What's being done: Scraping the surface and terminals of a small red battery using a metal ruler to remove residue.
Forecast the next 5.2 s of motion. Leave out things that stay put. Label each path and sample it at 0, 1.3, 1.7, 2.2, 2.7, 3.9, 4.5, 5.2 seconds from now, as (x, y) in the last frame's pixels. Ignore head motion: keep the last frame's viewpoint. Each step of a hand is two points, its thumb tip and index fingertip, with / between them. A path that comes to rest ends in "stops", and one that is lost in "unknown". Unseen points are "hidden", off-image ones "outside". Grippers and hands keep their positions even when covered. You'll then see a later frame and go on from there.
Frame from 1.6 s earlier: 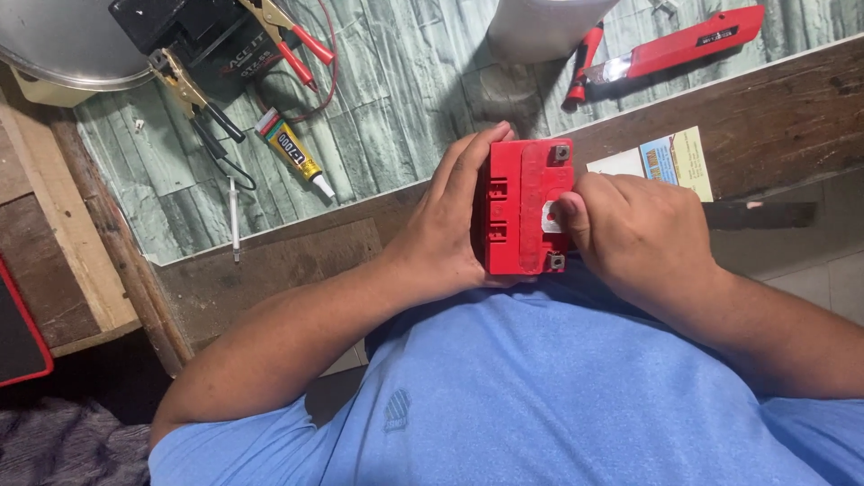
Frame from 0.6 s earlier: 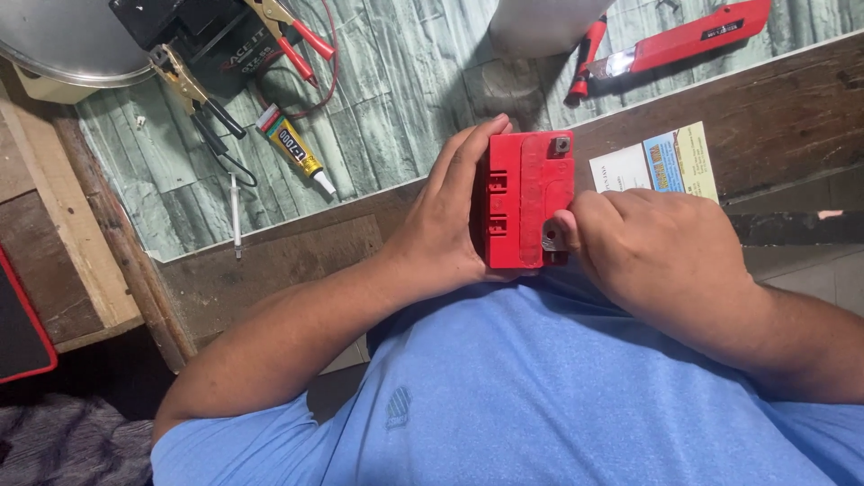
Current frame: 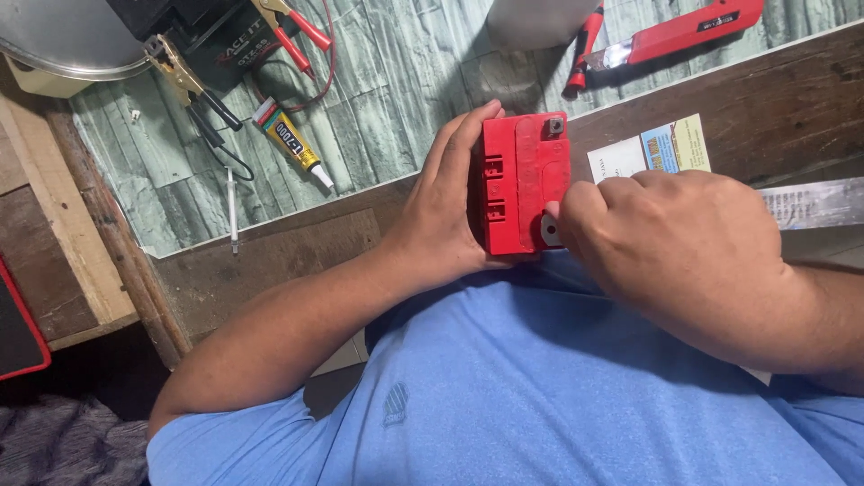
small red battery: (524, 184) (522, 178) (516, 196) (503, 185) (519, 183) (520, 195) stops
metal ruler with a rounded end and hole: (715, 216) (720, 210) (795, 155) (801, 165) (731, 164) (743, 171) stops
left hand: (545, 251)/(493, 105) (543, 272)/(484, 99) (489, 285)/(491, 115) (508, 235)/(475, 137) (557, 232)/(501, 121) (539, 195)/(515, 109) (557, 185)/(530, 113) (533, 189)/(521, 103)
right hand: (583, 206)/(624, 241) (590, 189)/(626, 217) (681, 151)/(719, 150) (673, 163)/(677, 146) (626, 177)/(625, 149) (574, 199)/(611, 166) (587, 194)/(596, 154) (583, 197)/(601, 155)

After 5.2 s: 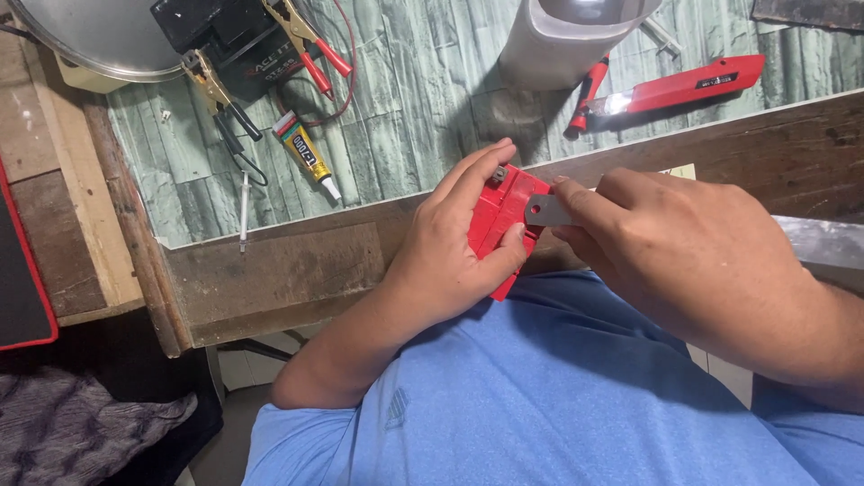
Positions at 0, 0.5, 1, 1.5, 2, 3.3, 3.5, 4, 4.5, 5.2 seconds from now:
small red battery: (506, 229) (509, 228) (498, 217) stops
metal ruler with a rounded end and hole: (709, 228) (690, 258) (684, 242) (664, 227) (675, 240) (651, 232) (651, 232) (672, 237) (667, 263) (642, 260)
left hand: (516, 227)/(512, 147) (498, 237)/(492, 171) (464, 201)/(482, 136) (461, 201)/(478, 139) (458, 197)/(476, 140) stops
right hand: (566, 237)/(585, 200) (557, 250)/(601, 238) (540, 230)/(560, 206) (544, 199)/(577, 217) (549, 213)/(600, 235) (544, 200)/(567, 226) (545, 199)/(567, 224) (546, 209)/(580, 235) (534, 242)/(573, 264) (534, 242)/(567, 260)

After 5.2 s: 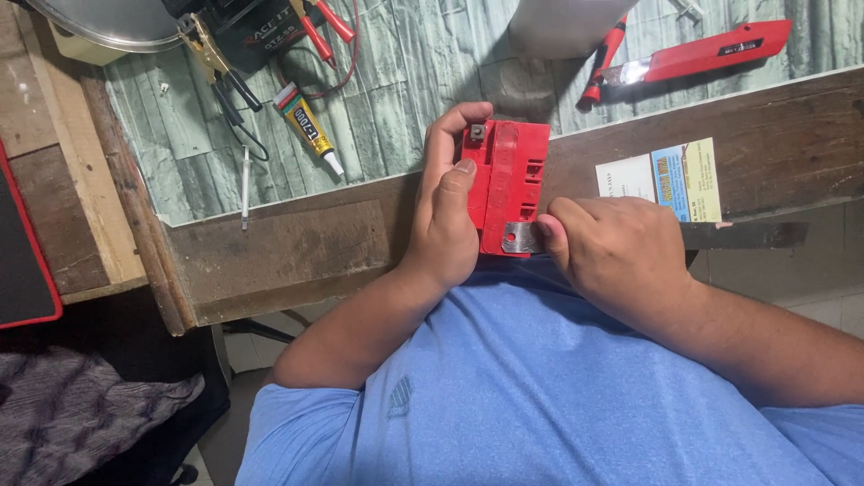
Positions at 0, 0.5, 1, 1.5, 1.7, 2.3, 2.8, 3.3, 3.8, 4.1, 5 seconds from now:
small red battery: (505, 188) (504, 190) (504, 185) (504, 184) (503, 186) (483, 175) (462, 145) (462, 146) (466, 147) stops
metal ruler with a rounded end and hole: (655, 236) (689, 224) (689, 193) (666, 193) (683, 184) (747, 145) (714, 132) (706, 132) (713, 134) (708, 135) (676, 129)
left hand: (465, 163)/(484, 114) (468, 161)/(483, 112) (466, 154)/(484, 112) (473, 152)/(486, 110) (525, 194)/(483, 105) (458, 219)/(475, 135) (470, 204)/(465, 144) (484, 185)/(476, 140) (485, 169)/(476, 142) (484, 170)/(478, 147) (431, 78)/(495, 82)
right hand: (542, 218)/(576, 238) (550, 209)/(590, 225) (557, 166)/(595, 192) (557, 165)/(588, 194) (569, 155)/(594, 177) (660, 107)/(693, 150) (609, 129)/(650, 152) (597, 135)/(639, 155) (609, 127)/(649, 152) (604, 125)/(644, 148) (558, 125)/(608, 155)

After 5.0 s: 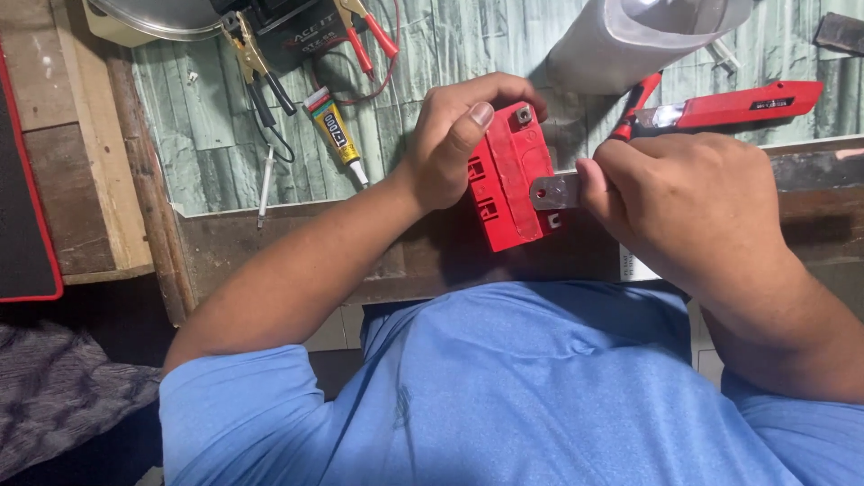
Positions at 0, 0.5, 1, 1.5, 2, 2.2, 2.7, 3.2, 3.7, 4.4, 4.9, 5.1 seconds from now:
metal ruler with a rounded end and hole: (709, 180) (712, 178) (711, 196) (707, 215) (704, 250) (702, 246) (704, 243) (705, 238) (711, 255) (704, 258) (711, 289) (712, 291)
left hand: (485, 112)/(538, 114) (496, 109)/(543, 119) (489, 104)/(544, 117) (485, 108)/(545, 119) (478, 110)/(538, 125) (477, 111)/(537, 126) (479, 110)/(539, 124) (480, 110)/(539, 122) (479, 113)/(536, 126) (477, 114)/(538, 122) (474, 129)/(529, 122) (471, 135)/(527, 123)
right hand: (590, 160)/(637, 195) (585, 173)/(643, 202) (565, 184)/(636, 211) (570, 190)/(629, 225) (575, 199)/(626, 248) (574, 203)/(617, 231) (574, 200)/(606, 227) (571, 203)/(606, 223) (585, 210)/(635, 247) (580, 211)/(619, 245) (592, 230)/(638, 270) (592, 229)/(636, 273)

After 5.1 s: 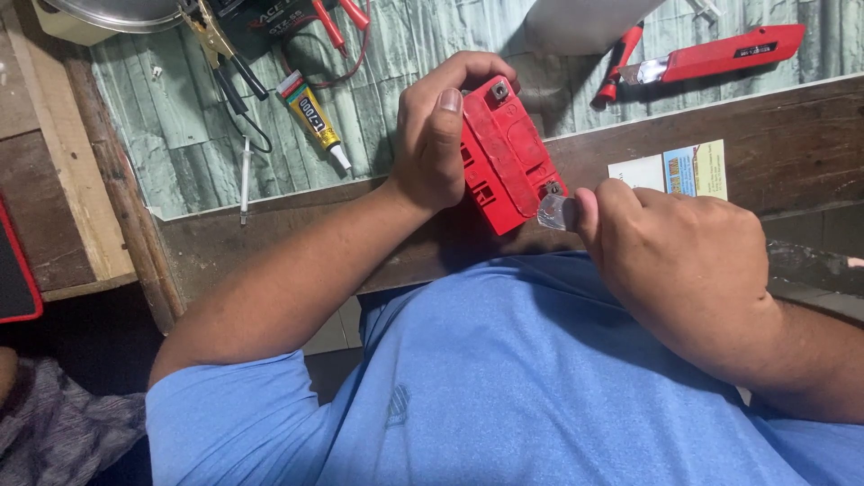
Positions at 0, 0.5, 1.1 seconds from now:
metal ruler with a rounded end and hole: (709, 247) (716, 227) (711, 228)
right hand: (583, 197)/(632, 237) (576, 187)/(650, 243) (583, 198)/(625, 216)

